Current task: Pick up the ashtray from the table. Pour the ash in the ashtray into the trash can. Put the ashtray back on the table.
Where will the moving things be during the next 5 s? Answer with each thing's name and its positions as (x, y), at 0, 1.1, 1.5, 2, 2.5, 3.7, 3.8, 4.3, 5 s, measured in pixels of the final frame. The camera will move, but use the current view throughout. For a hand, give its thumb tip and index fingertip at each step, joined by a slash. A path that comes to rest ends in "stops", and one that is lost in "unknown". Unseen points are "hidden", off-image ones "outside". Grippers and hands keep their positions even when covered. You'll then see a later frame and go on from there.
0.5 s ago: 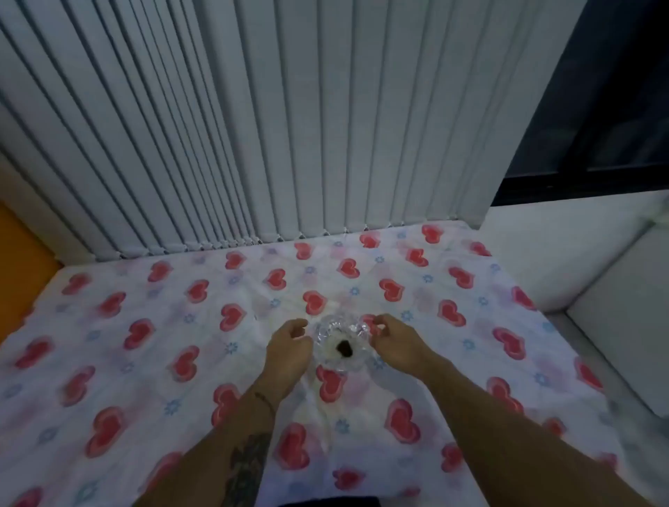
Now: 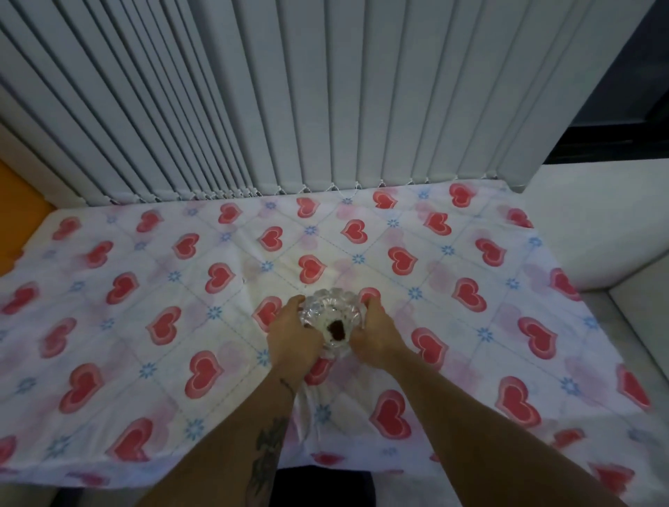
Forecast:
clear glass ashtray: (332, 322) outside outside outside outside (298, 497) (301, 500) (299, 505) outside
left hand: (317, 323)/(312, 299) outside/(214, 476) outside outside (272, 505)/(283, 492) outside/(269, 472) (267, 504)/(270, 469) (292, 489)/(296, 493) outside/(297, 486)
right hand: (350, 328)/(359, 305) outside outside outside outside outside/(308, 484) outside/(313, 486) outside/(302, 501) outside/(310, 495)

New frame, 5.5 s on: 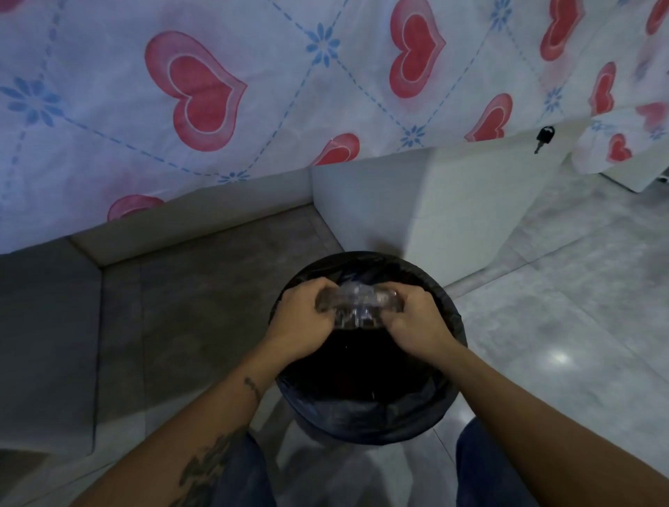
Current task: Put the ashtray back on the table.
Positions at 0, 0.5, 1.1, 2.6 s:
clear glass ashtray: (360, 304) (362, 313) outside outside
left hand: (330, 312)/(342, 299) (338, 301)/(341, 268) outside outside
right hand: (378, 313)/(367, 298) (393, 297)/(375, 262) outside outside

